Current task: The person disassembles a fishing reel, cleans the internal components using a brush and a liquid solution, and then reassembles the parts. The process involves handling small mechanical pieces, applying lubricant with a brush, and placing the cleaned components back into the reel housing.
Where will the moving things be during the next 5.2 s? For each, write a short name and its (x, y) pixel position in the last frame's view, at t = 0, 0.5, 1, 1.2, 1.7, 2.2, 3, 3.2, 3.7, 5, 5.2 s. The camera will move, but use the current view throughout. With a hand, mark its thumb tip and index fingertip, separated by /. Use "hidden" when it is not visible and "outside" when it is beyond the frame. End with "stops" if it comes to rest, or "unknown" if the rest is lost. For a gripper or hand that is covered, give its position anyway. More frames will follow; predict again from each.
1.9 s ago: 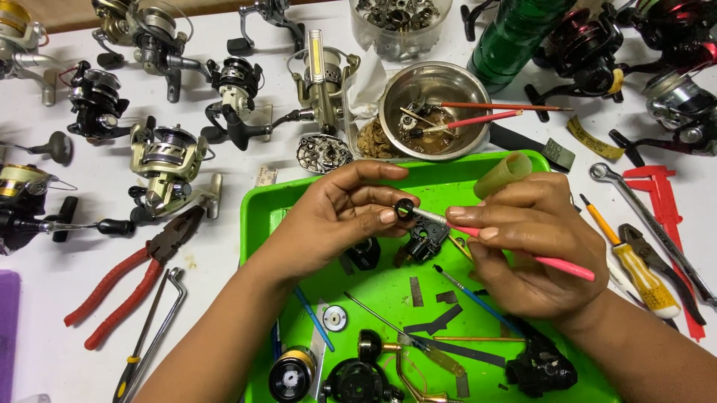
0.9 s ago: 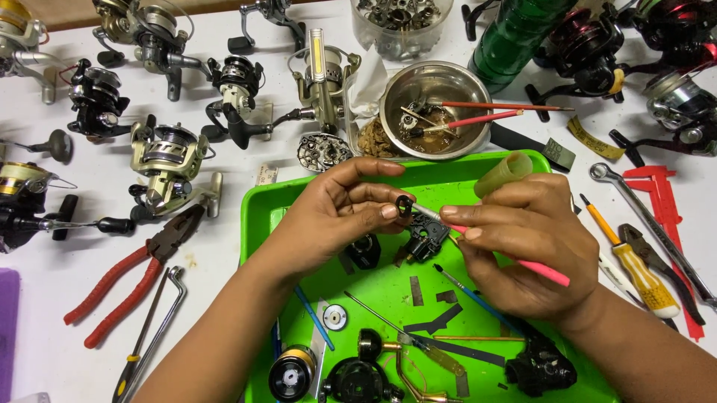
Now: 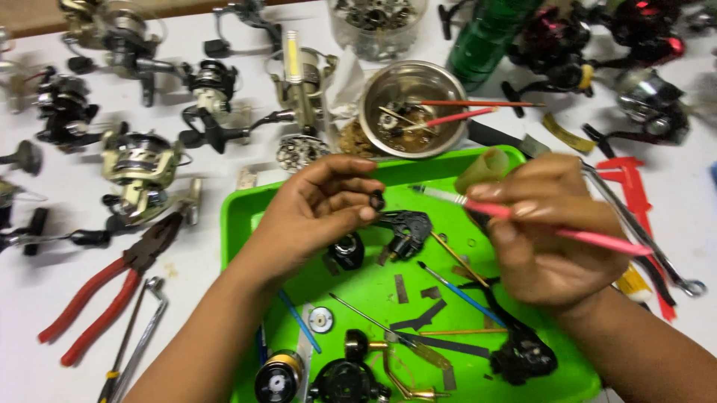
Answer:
pink-handled paintbrush: hidden (597, 261) (553, 259) (479, 330) stops
small black ring bushing: (376, 201) (368, 191) (363, 188) (364, 187) (365, 193) (360, 191) (308, 152) (295, 147) (302, 148) (342, 177) (343, 176)
left hand: (370, 216)/(371, 171) (360, 209)/(363, 165) (358, 206)/(355, 163) (359, 205)/(356, 161) (359, 205)/(359, 160) (357, 206)/(359, 161) (307, 167)/(295, 129) (294, 160)/(279, 125) (301, 163)/(284, 125) (339, 192)/(325, 146) (339, 191)/(325, 146)
right hand: (497, 216)/(517, 209) (555, 258)/(542, 252) (529, 268)/(513, 255) (525, 278)/(512, 258) (481, 254)/(470, 237) (424, 264)/(387, 232) (426, 212)/(415, 193) (413, 256)/(395, 238) (465, 246)/(475, 240) (463, 221)/(447, 202) (468, 224)/(455, 192)

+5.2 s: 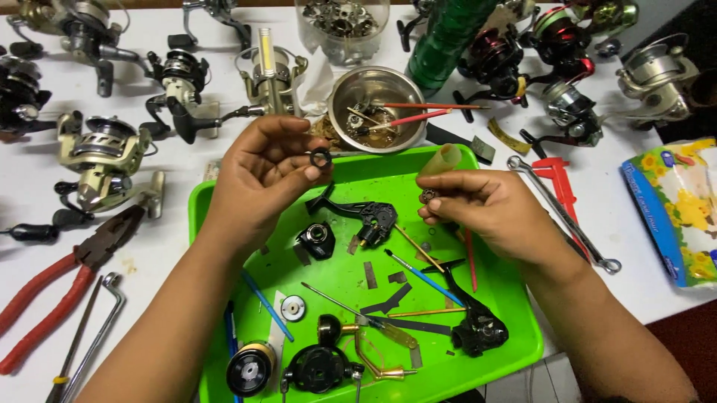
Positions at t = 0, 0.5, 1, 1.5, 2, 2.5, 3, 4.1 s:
small black ring bushing: (320, 159) (352, 190) (356, 196) (360, 193) (362, 195) (365, 191) stops
small metal ball bearing: (428, 197) (402, 196) (361, 195) (360, 193) (362, 195) (365, 191) stops
left hand: (317, 173)/(304, 131) (347, 206)/(343, 156) (346, 209)/(348, 156) (348, 205)/(350, 155) (352, 208)/(356, 163) (355, 201)/(358, 157) (355, 197)/(355, 184) (350, 200)/(352, 160)
right hand: (432, 207)/(419, 180) (402, 211)/(396, 188) (366, 212)/(354, 178) (367, 203)/(360, 179) (369, 205)/(366, 168) (373, 197)/(370, 170) (369, 194)/(367, 177) (364, 195)/(364, 180)

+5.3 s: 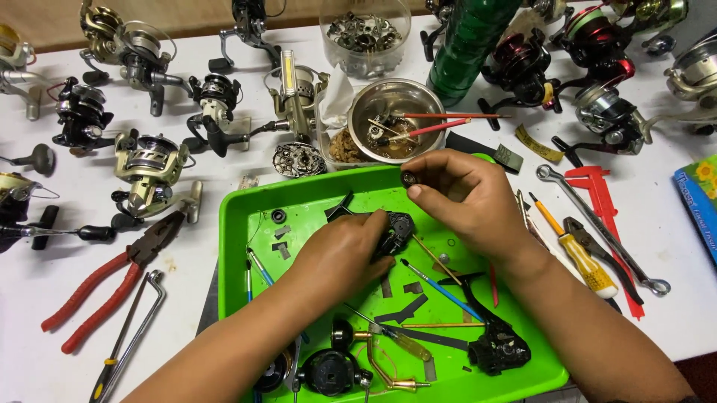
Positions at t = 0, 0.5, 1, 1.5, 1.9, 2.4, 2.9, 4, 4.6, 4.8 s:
small black ring bushing: (409, 179) (422, 171) (421, 170) (411, 177) (386, 205) (382, 204) (402, 185) (384, 191) (397, 173) (401, 170)
small metal ball bearing: (409, 179) (422, 171) (421, 170) (411, 177) (386, 205) (382, 204) (402, 185) hidden (397, 173) (401, 170)
black reel housing with brass pinion: (395, 231) (395, 236) (386, 245) (391, 241) (383, 243) (383, 243) (383, 243) (376, 240) (382, 225) (381, 219)
left hand: (385, 266)/(377, 234) (387, 257)/(384, 231) (378, 261)/(385, 233) (375, 261)/(379, 231) (374, 216)/(380, 208) (368, 214)/(371, 211) (351, 221)/(337, 231) (376, 255)/(380, 228) (378, 233)/(386, 209) (379, 229)/(388, 205)
right hand: (412, 191)/(406, 169) (437, 172)/(413, 165) (438, 172)/(411, 166) (426, 183)/(404, 171) (400, 212)/(384, 191) (392, 214)/(377, 192) (413, 193)/(396, 171) (390, 195)/(384, 186) (404, 177)/(392, 172) (409, 177)/(406, 172)

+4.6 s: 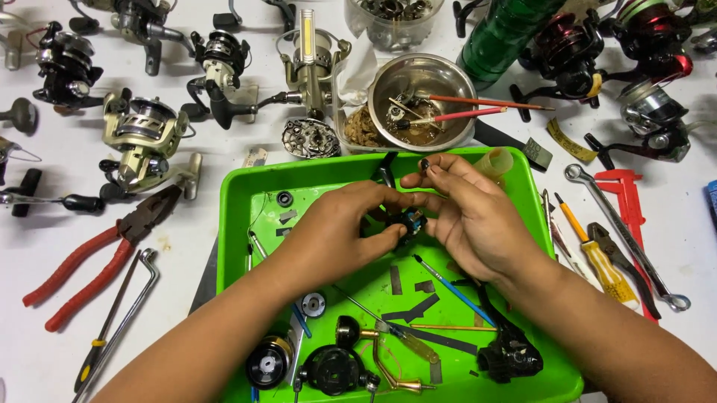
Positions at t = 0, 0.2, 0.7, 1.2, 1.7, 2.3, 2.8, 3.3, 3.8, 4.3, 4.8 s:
pink-handled paintbrush: (509, 291) (509, 291) (509, 291) (509, 291) (509, 291) (509, 291) (509, 291) (513, 260) (588, 201) (542, 183) (544, 176)
small black ring bushing: (425, 165) (430, 162) (438, 163) (450, 157) (460, 157) (403, 236) stops
small metal ball bearing: (425, 165) (430, 162) (438, 163) (450, 157) (425, 199) (403, 236) stops
black reel housing with brass pinion: (404, 223) (406, 216) (400, 218) (404, 215) (390, 205) stops
left hand: (398, 231)/(409, 204) (401, 227)/(413, 200) (407, 254)/(405, 208) (410, 247)/(411, 208) (398, 232)/(387, 188) (397, 232)/(389, 181) (399, 233)/(399, 198) (397, 231)/(392, 199) stops
right hand: (431, 170)/(417, 162) (438, 171)/(434, 165) (447, 176)/(437, 164) (459, 172)/(449, 159) (470, 167)/(458, 150) (404, 248)/(413, 226) (536, 248)/(529, 237) (516, 258)/(520, 273) (546, 207)/(548, 198) (522, 198)/(523, 200) (525, 192)/(524, 189)

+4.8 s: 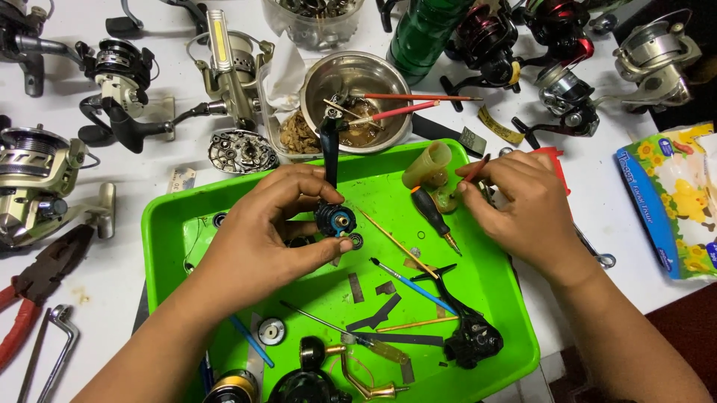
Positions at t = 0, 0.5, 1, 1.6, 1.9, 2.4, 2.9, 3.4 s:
pink-handled paintbrush: (479, 168) (516, 161) hidden hidden hidden hidden hidden hidden
right hand: (465, 184)/(464, 182) (494, 171)/(493, 157) (446, 224)/(446, 196) (386, 227)/(385, 209) (380, 230)/(378, 217) (372, 223)/(366, 210) (380, 219)/(379, 210) (370, 236)/(365, 232)

